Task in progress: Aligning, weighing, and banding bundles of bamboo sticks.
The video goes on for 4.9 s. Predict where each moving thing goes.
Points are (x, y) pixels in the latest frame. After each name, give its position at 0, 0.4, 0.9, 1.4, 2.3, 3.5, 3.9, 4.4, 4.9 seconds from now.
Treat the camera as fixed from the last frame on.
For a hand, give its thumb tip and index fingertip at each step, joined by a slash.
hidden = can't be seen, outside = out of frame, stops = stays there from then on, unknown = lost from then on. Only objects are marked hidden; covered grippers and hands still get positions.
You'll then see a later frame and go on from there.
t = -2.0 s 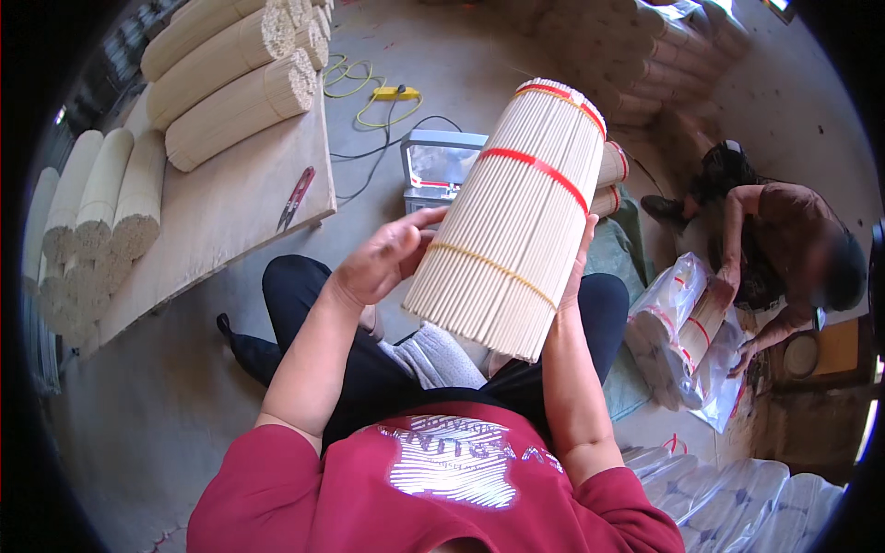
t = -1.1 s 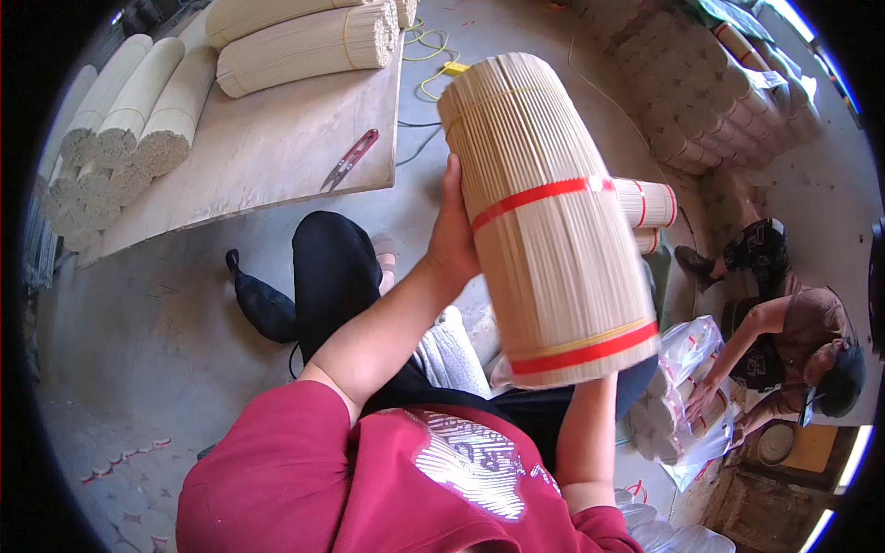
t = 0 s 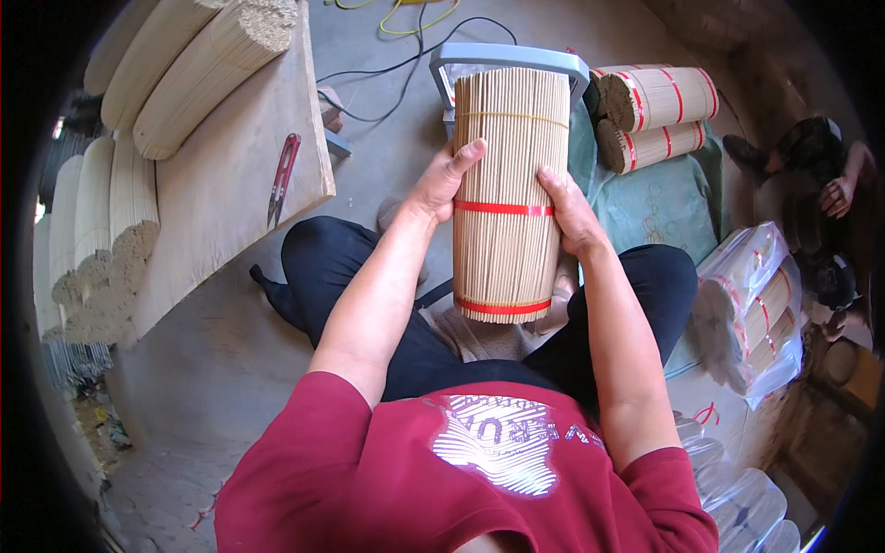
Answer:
bamboo stick bundle with three red bands: (507, 198) (510, 163) (509, 148) (506, 143) (496, 162) (504, 174) (497, 197) (482, 247) (467, 241)
left hand: (480, 145)/(493, 141) (502, 123)/(501, 124) (496, 109)/(499, 116) (493, 103)/(498, 113) (486, 119)/(495, 128) (489, 123)/(503, 133) (478, 142)/(493, 156) (451, 198)/(472, 213) (437, 195)/(459, 207)
right hand: (543, 166)/(527, 165) (537, 134)/(526, 144) (526, 122)/(528, 137) (523, 116)/(527, 133) (520, 133)/(509, 146) (520, 136)/(510, 150) (520, 151)/(510, 176) (499, 203)/(479, 218) (485, 192)/(467, 209)

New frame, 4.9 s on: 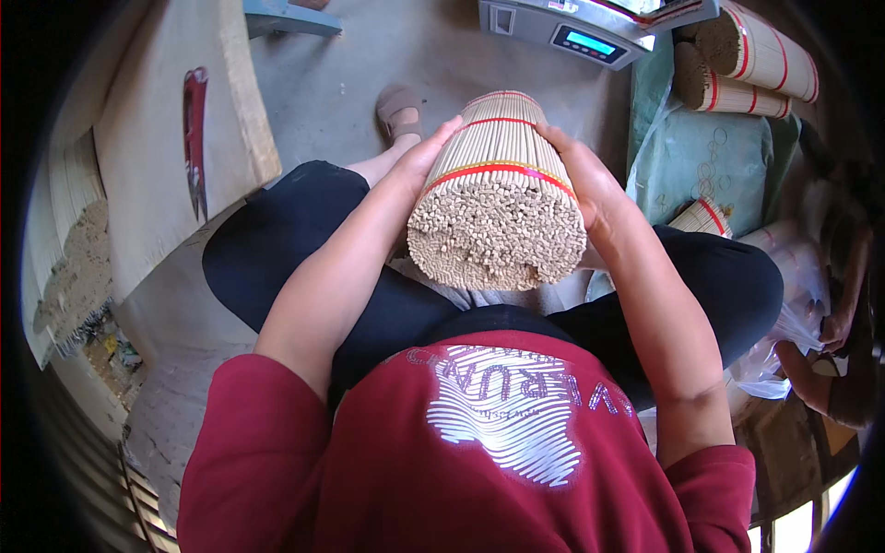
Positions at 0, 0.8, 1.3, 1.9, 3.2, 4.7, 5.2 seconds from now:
bamboo stick bundle with three red bands: (498, 194) (509, 175) (513, 168) (548, 203) (534, 187) (569, 267) (684, 434)
left hand: (455, 115)/(489, 134) (465, 125)/(500, 145) (469, 110)/(496, 129) (585, 181)/(572, 110) (614, 189)/(607, 134) (544, 198)/(556, 196) (588, 448)/(670, 317)
right hand: (536, 129)/(503, 147) (554, 127)/(515, 144) (566, 122)/(517, 132) (615, 165)/(591, 181) (619, 170)/(596, 175) (643, 277)/(597, 250) (621, 509)/(729, 439)

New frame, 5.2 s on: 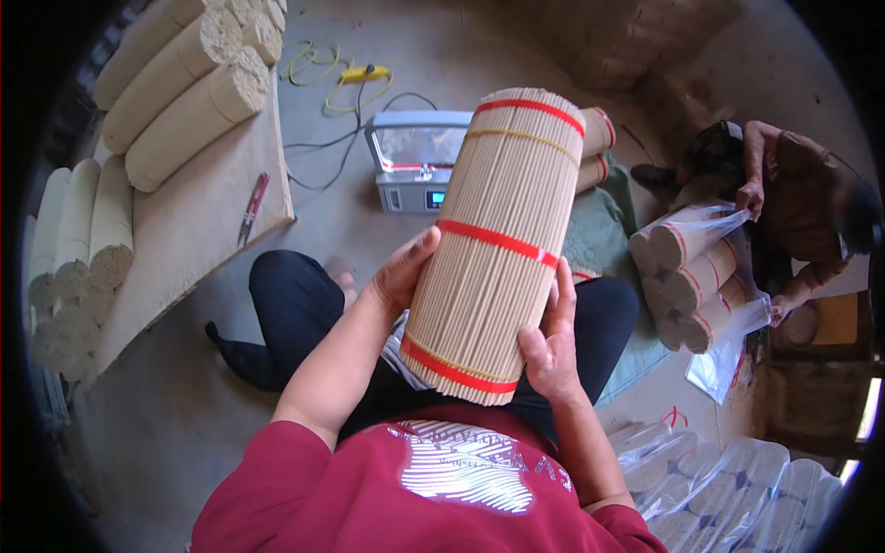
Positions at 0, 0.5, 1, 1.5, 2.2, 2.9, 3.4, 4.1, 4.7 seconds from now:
bamboo stick bundle with three red bands: (498, 242) (486, 251) (487, 258) (480, 263) (464, 249) (448, 228) (478, 204) (605, 201) (566, 237)
left hand: (428, 231)/(468, 223) (401, 258)/(451, 239) (385, 279)/(431, 235) (380, 282)/(425, 241) (365, 265)/(417, 248) (380, 172)/(447, 181) (506, 127)/(541, 164) (638, 172)/(623, 164) (584, 203)/(572, 192)
right hand: (521, 327)/(565, 260) (542, 158)/(593, 85) (506, 74)/(511, 54) (487, 131)/(447, 70) (504, 121)/(475, 46) (576, 134)/(591, 81) (640, 197)/(639, 161) (656, 191)/(629, 195) (595, 217)/(578, 220)

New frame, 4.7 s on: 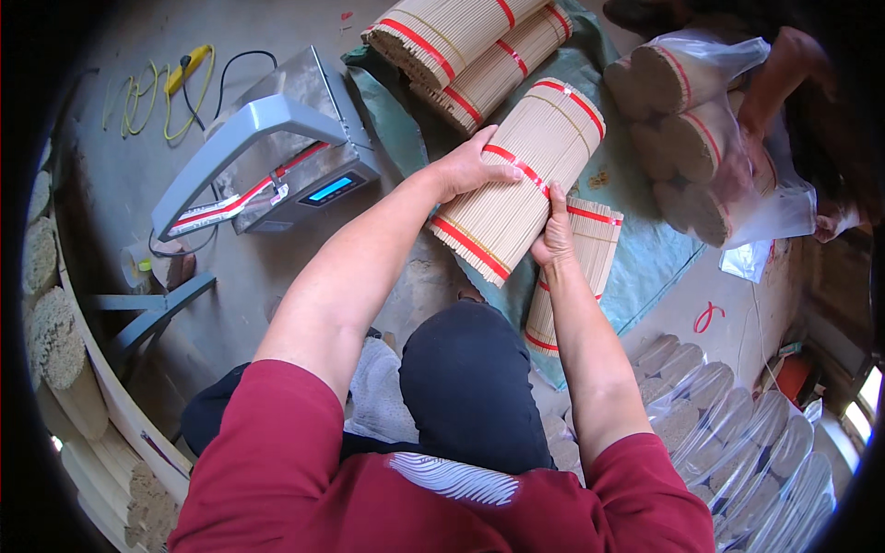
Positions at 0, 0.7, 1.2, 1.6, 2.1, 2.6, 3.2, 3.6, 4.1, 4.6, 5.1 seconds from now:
bamboo stick bundle with three red bands: (520, 177) (474, 212) stops
bamboo stick bundle with yellow rubber bands: hidden hidden hidden hidden hidden hidden hidden hidden (81, 462) (141, 437) (263, 405)
left hand: (526, 177)/(500, 133) (406, 377)/(398, 358) outside unknown
right hand: (556, 182)/(527, 176) (565, 337)/(566, 316) (333, 502)/(329, 452) unknown

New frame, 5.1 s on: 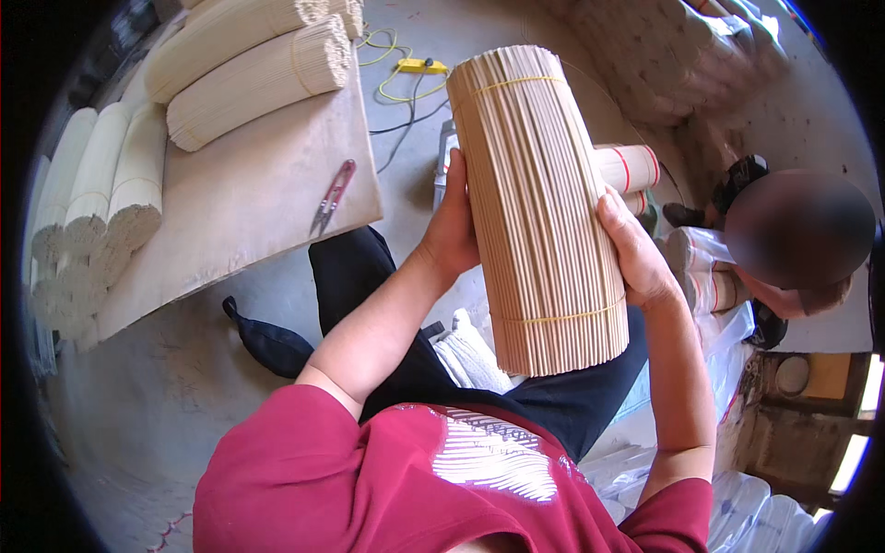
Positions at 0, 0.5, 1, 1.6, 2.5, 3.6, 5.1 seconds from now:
bamboo stick bundle with yellow rubber bands: (536, 210) (578, 245) (546, 278) (522, 279) (524, 290) (518, 281) (508, 257)
left hand: (446, 152)/(517, 159) (518, 191)/(577, 187) (473, 223)/(541, 207) (447, 231)/(512, 208) (462, 237)/(516, 218) (449, 233)/(510, 210) (500, 229)/(502, 232)
right hand: (604, 196)/(577, 183) (642, 237)/(651, 201) (528, 314)/(569, 195) (480, 341)/(502, 211) (497, 321)/(525, 210) (493, 356)/(527, 231) (562, 245)/(529, 238)

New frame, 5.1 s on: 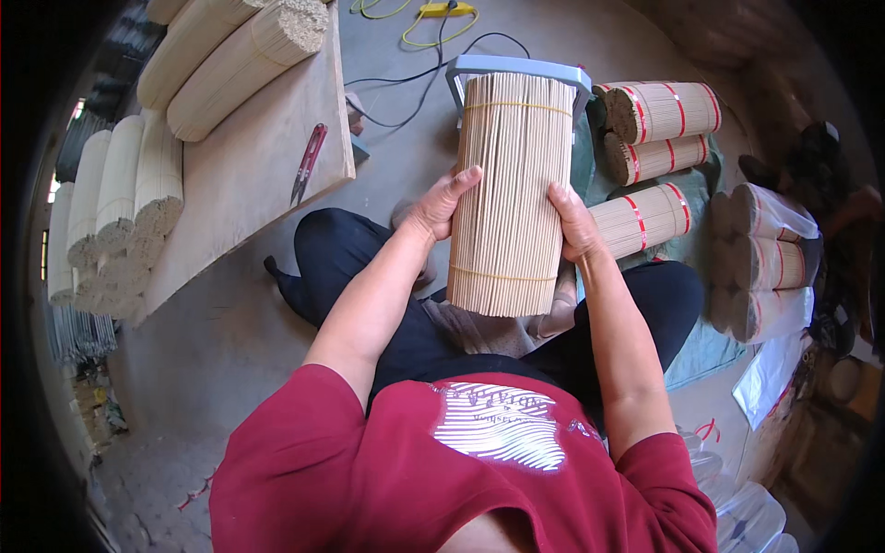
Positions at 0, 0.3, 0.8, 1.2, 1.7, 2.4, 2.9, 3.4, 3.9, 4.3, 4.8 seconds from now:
bamboo stick bundle with yellow rubber bands: (509, 196) (501, 174) (509, 164) (512, 158) (507, 149) (505, 152) (499, 167) (503, 170) (498, 172) (495, 170) (502, 128)
left hand: (476, 167)/(495, 170) (474, 146)/(485, 145) (486, 133)/(502, 146) (490, 128)/(504, 143) (489, 121)/(500, 132) (490, 123)/(498, 135) (483, 136)/(494, 150) (488, 176)/(494, 181) (486, 177)/(488, 181) (480, 178)/(482, 180) (485, 130)/(492, 136)
right hand: (555, 181)/(532, 176) (534, 160)/(526, 156) (537, 144)/(524, 153) (538, 138)/(525, 148) (531, 133)/(523, 140) (530, 137)/(517, 148) (515, 174)/(512, 184) (521, 175)/(514, 183) (518, 177)/(515, 186) (514, 176)/(509, 186) (523, 130)/(523, 145)

